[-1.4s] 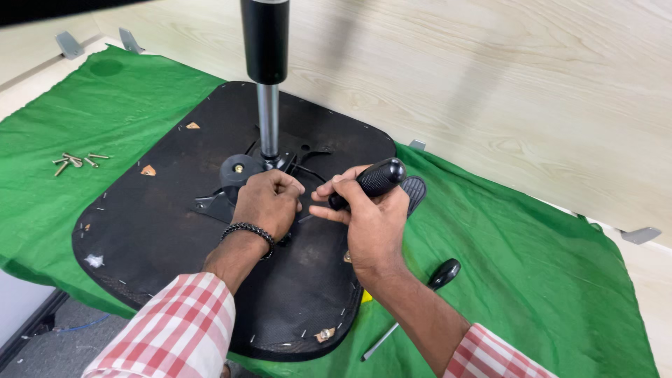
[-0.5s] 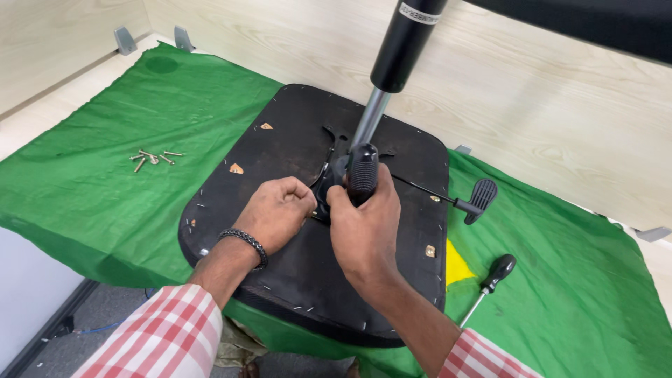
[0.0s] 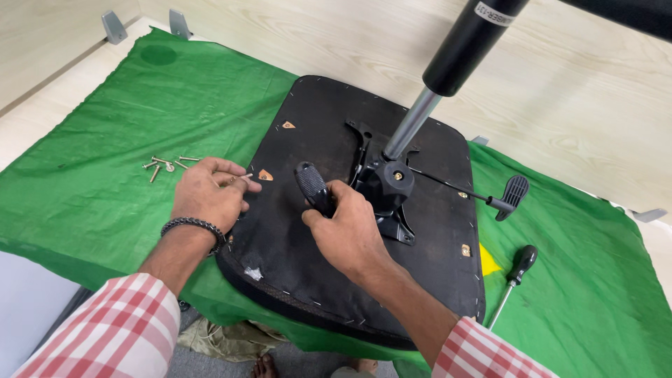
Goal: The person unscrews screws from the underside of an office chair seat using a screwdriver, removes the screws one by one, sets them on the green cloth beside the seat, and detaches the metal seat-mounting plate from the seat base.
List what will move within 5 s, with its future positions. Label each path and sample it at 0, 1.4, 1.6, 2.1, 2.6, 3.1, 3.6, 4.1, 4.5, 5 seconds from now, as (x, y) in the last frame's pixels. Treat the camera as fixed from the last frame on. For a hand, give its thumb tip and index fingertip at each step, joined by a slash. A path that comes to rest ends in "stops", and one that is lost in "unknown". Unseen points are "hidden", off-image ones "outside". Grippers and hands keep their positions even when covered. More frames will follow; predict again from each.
black ribbed-handle screwdriver: (320, 200) (284, 224) (285, 229) (312, 256) (339, 275) (376, 254) (468, 244) (502, 219) (495, 217) (481, 221)
metal seat-mounting plate with gas lift and chair base: (385, 176) (385, 176) (385, 176) (385, 176) (385, 176) (385, 176) (408, 189) (398, 189) (395, 193) (394, 195)
left hand: (240, 181)/(240, 177) (184, 172)/(186, 166) (190, 184)/(193, 175) (258, 203)/(261, 198) (316, 221)/(311, 211) (387, 236)/(354, 238) (433, 218)/(379, 190) (421, 197)/(382, 186) (417, 200)/(388, 185) (432, 163)/(396, 142)
right hand: (309, 216)/(316, 207) (265, 217)/(276, 211) (268, 229)/(276, 220) (295, 263)/(299, 249) (320, 276)/(326, 265) (384, 267)/(380, 249) (453, 247)/(463, 243) (494, 228)/(507, 207) (494, 230)/(497, 207) (477, 230)/(487, 226)

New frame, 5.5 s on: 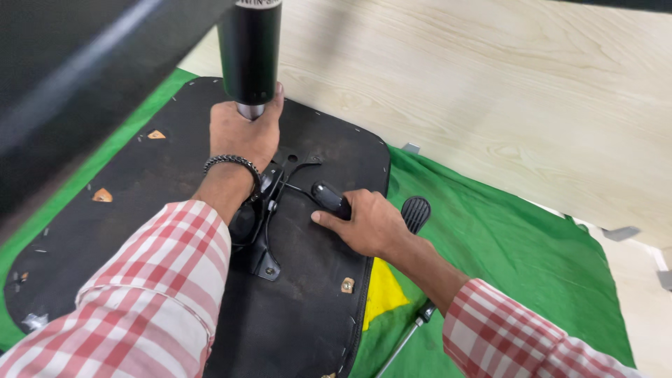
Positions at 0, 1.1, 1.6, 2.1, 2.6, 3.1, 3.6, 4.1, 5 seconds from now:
black ribbed-handle screwdriver: (341, 208) (474, 283) (580, 354) outside outside outside (537, 356) (436, 298) (391, 253)
metal seat-mounting plate with gas lift and chair base: (259, 192) (387, 235) (485, 275) (523, 297) (526, 296) (575, 328) (556, 321) stops
left hand: (284, 88)/(276, 125) (424, 152)/(415, 166) (574, 199)/(550, 207) (616, 242)/(595, 251) (625, 250)/(599, 252) (622, 299)/(616, 261) (552, 306)/(555, 287) (442, 268)/(415, 245) (331, 264)/(326, 240)
right hand: (315, 220)/(351, 227) (441, 277)/(468, 316) (547, 336)/outside (567, 364)/outside (568, 361)/outside (588, 354)/(630, 377) (509, 349)/(530, 346) (421, 301)/(430, 286) (379, 248)/(389, 244)

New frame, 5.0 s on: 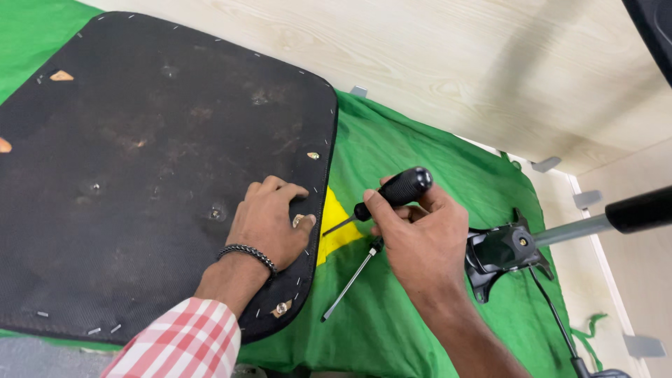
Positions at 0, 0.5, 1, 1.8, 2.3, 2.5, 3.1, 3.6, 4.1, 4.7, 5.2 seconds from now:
black ribbed-handle screwdriver: (382, 200) (399, 178) (380, 153) (368, 138) (361, 133) (360, 135) (366, 137) (358, 151) (362, 147) (364, 149) (368, 150)
metal screw: (313, 155) (313, 155) (313, 155) (339, 153) (336, 152) (332, 155) (334, 155) stops
left hand: (309, 220)/(301, 196) (329, 211)/(317, 164) (332, 207)/(315, 165) (334, 209)/(319, 163) (332, 209)/(316, 162) (334, 197)/(316, 162) (329, 192)/(316, 168) stops
right hand: (371, 195)/(379, 191) (387, 181)/(397, 170) (375, 154)/(400, 139) (359, 146)/(381, 122) (350, 119)/(376, 125) (357, 126)/(375, 131) (366, 142)/(371, 126) (359, 139)/(392, 143) (374, 165)/(360, 142) (359, 157)/(381, 132) (352, 144)/(391, 126)

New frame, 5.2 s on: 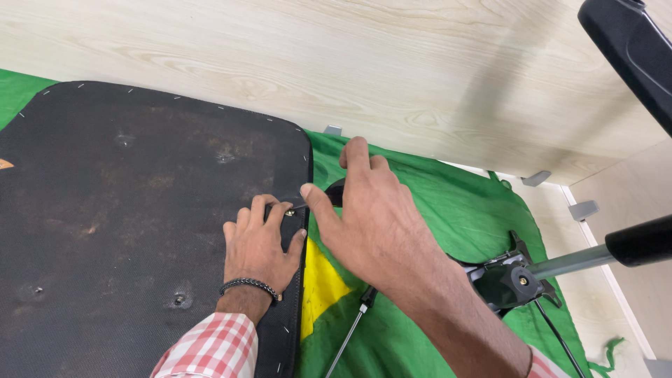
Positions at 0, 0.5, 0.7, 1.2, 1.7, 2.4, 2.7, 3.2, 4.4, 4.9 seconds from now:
black ribbed-handle screwdriver: (332, 195) (324, 198) (321, 200) (327, 202) (331, 197) (327, 195) (317, 194) (314, 195) (313, 190) (310, 191)
left hand: (302, 236)/(287, 208) (303, 235)/(288, 207) (303, 235)/(287, 207) (302, 236)/(287, 208) (305, 240)/(287, 205) (299, 256)/(286, 203) (296, 255)/(283, 204) (292, 257)/(280, 206) stops
right hand: (312, 192)/(354, 165) (327, 217)/(325, 189) (325, 218)/(323, 184) (324, 206)/(346, 176) (335, 184)/(366, 181) (333, 205)/(336, 179) (325, 210)/(319, 185) (320, 175)/(343, 171) (316, 204)/(319, 170) (306, 199)/(321, 168)

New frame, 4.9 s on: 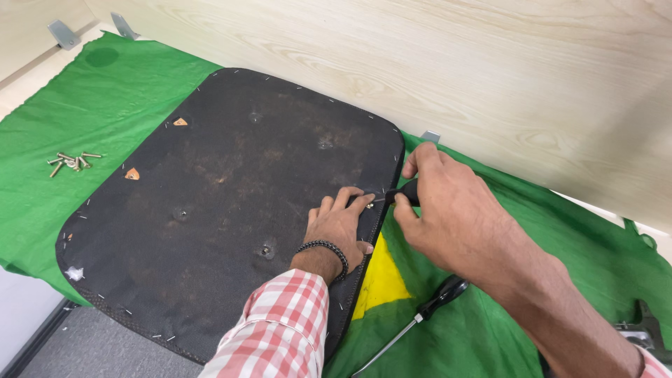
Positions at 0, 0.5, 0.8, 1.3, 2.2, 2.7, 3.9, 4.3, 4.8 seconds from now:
right hand: (395, 199)/(414, 173) (412, 183)/(434, 165) (407, 205)/(413, 185) (380, 184)/(416, 163) (404, 183)/(431, 178) (394, 204)/(413, 168) (414, 190)/(438, 162) (410, 193)/(428, 157) (411, 183)/(438, 155)

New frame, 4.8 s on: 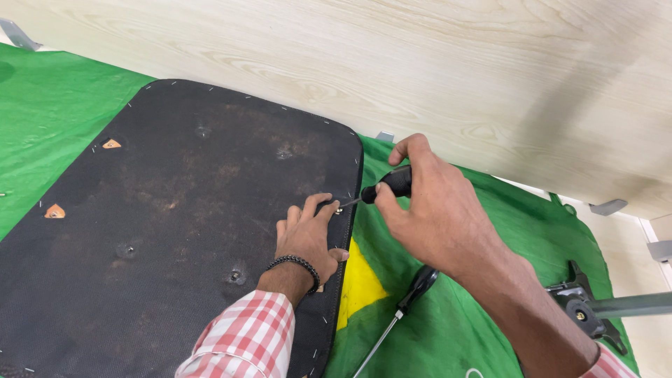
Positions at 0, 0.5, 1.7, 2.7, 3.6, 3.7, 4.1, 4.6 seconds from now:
black ribbed-handle screwdriver: (378, 190) (378, 189) (377, 186) (376, 187) (386, 181) (381, 186) (383, 181) (394, 173)
metal screw: (338, 210) (336, 210) (335, 210) (336, 210) (353, 202) (351, 205) (350, 207) (355, 200)
left hand: (346, 259)/(335, 208) (346, 257)/(334, 206) (345, 259)/(333, 205) (345, 259)/(334, 205) (351, 205)/(353, 200) (354, 207)/(348, 205) (360, 211)/(351, 209) (364, 203)/(360, 202)
right hand: (378, 187)/(401, 158) (377, 192)/(394, 160) (368, 190)/(397, 156) (377, 193)/(393, 165) (379, 197)/(385, 163) (367, 200)/(373, 164) (370, 197)/(385, 175) (372, 191)/(384, 167)

